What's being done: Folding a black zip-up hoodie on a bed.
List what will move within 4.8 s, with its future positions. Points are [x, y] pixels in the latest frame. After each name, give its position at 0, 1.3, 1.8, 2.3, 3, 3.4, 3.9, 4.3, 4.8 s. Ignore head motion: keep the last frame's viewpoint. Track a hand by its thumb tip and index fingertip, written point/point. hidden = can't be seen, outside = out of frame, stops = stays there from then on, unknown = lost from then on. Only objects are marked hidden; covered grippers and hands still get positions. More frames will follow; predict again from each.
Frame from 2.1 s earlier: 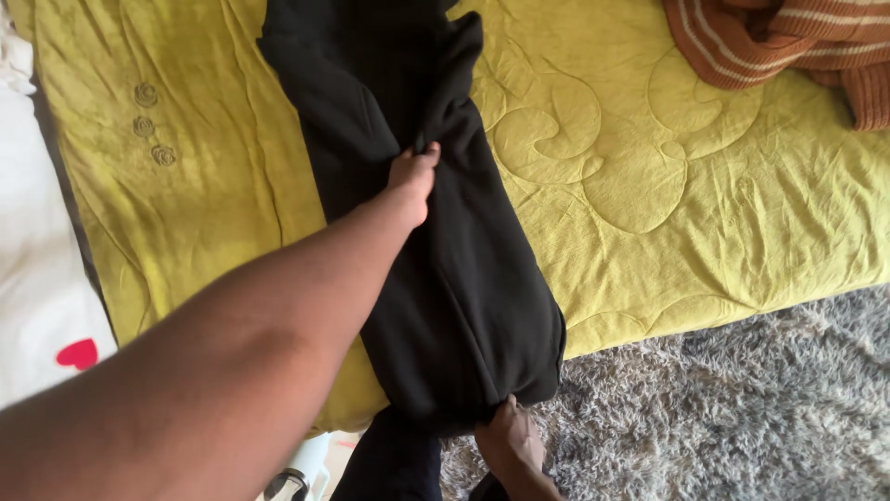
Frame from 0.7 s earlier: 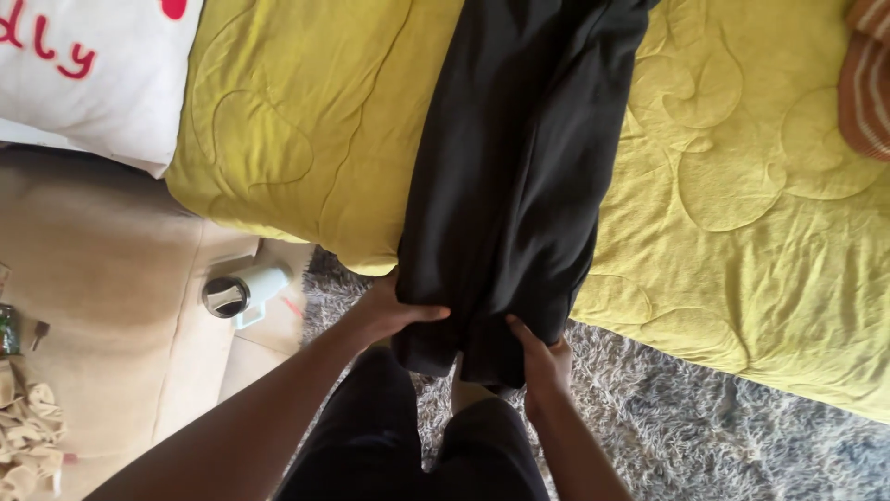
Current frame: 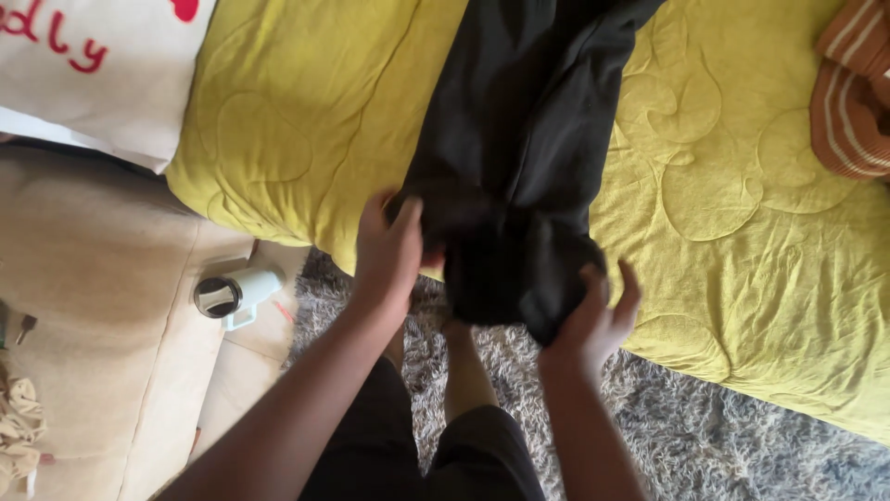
black zip-up hoodie: [521, 153] [551, 29] outside outside outside outside outside outside [566, 9]
left hand: [416, 200]/[410, 198] [458, 61]/[441, 60] outside outside outside outside outside outside outside
right hand: [589, 272]/[614, 257] [623, 112]/[626, 141] outside outside/[663, 19] outside outside [629, 50]/[586, 81] [593, 33]/[599, 43] [618, 5]/outside

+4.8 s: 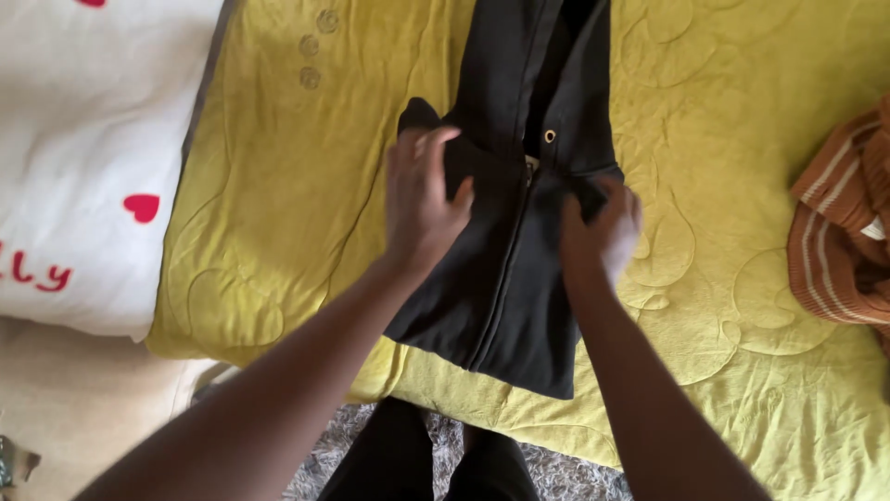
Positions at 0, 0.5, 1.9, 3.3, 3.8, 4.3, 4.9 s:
black zip-up hoodie: [512, 223] [514, 217] [512, 235] [524, 203] [588, 115] [574, 133] [570, 117]
left hand: [470, 180]/[443, 124] [523, 156]/[465, 117] [435, 237]/[422, 227] [466, 177]/[455, 141] outside [527, 101]/[478, 77] [522, 30]/[505, 28]
right hand: [568, 201]/[602, 182] [532, 166]/[565, 159] [561, 266]/[559, 264] [579, 225]/[609, 182] [687, 65]/[742, 18] [626, 133]/[625, 122] [634, 85]/[631, 83]

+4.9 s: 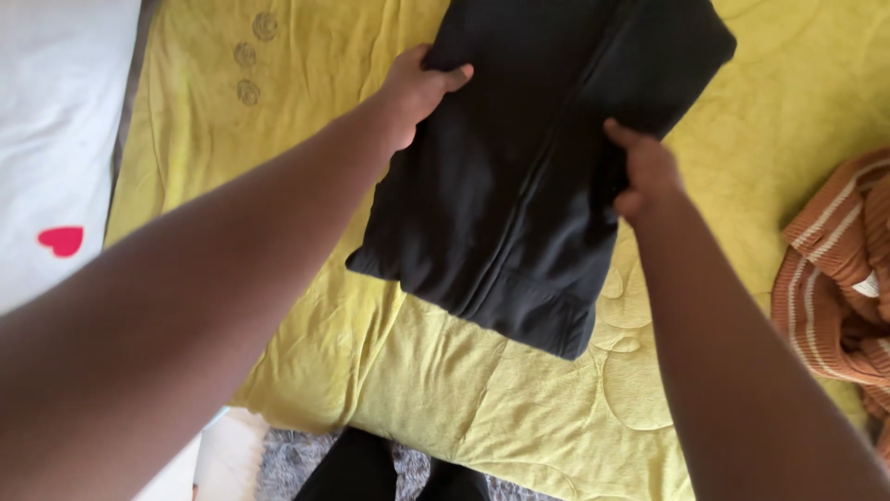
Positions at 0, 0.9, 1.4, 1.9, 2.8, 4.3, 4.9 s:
black zip-up hoodie: [535, 153] [544, 162] [527, 213] [553, 223] [424, 366] [426, 392] [416, 425]
left hand: [475, 59]/[462, 48] [477, 153]/[429, 154] [435, 266]/[432, 201] [405, 256]/[404, 146] [297, 420]/[325, 372] [433, 398]/[382, 365] [364, 447]/[328, 414]
right hand: [610, 119]/[609, 113] [605, 174]/[578, 187] [576, 307]/[590, 263] [616, 350]/[660, 295] [455, 487]/[470, 446] [462, 408]/[492, 407] [485, 432]/[534, 424]

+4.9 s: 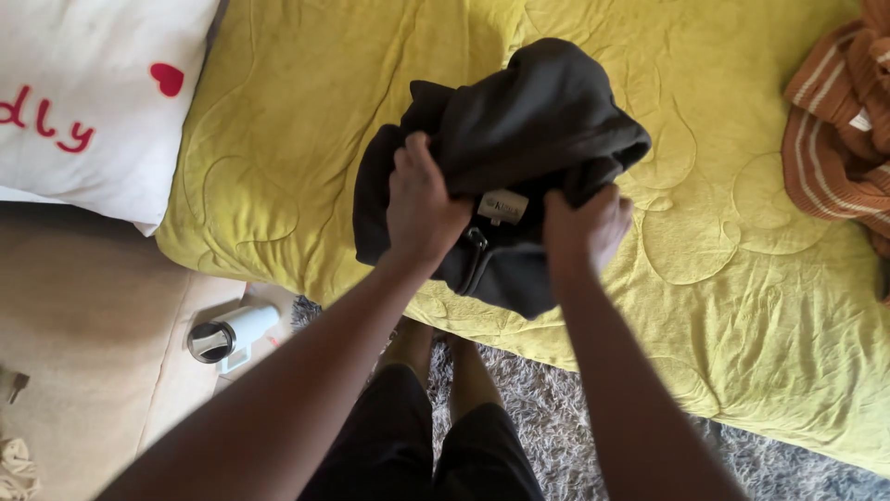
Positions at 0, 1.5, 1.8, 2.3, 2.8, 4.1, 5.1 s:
black zip-up hoodie: [498, 181] [506, 150] [498, 161] [497, 152] [498, 164] [503, 143] [484, 131]
left hand: [455, 189]/[432, 139] [495, 207]/[510, 142] [509, 145]/[509, 77] [498, 176]/[520, 99] [496, 179]/[510, 107] [426, 53]/[435, 46] [403, 148]/[408, 135]
right hand: [554, 202]/[597, 194] [520, 183]/[523, 146] [504, 166]/[516, 108] [524, 102]/[529, 67] [518, 90]/[540, 74] [571, 132]/[605, 103] [534, 193]/[531, 182]

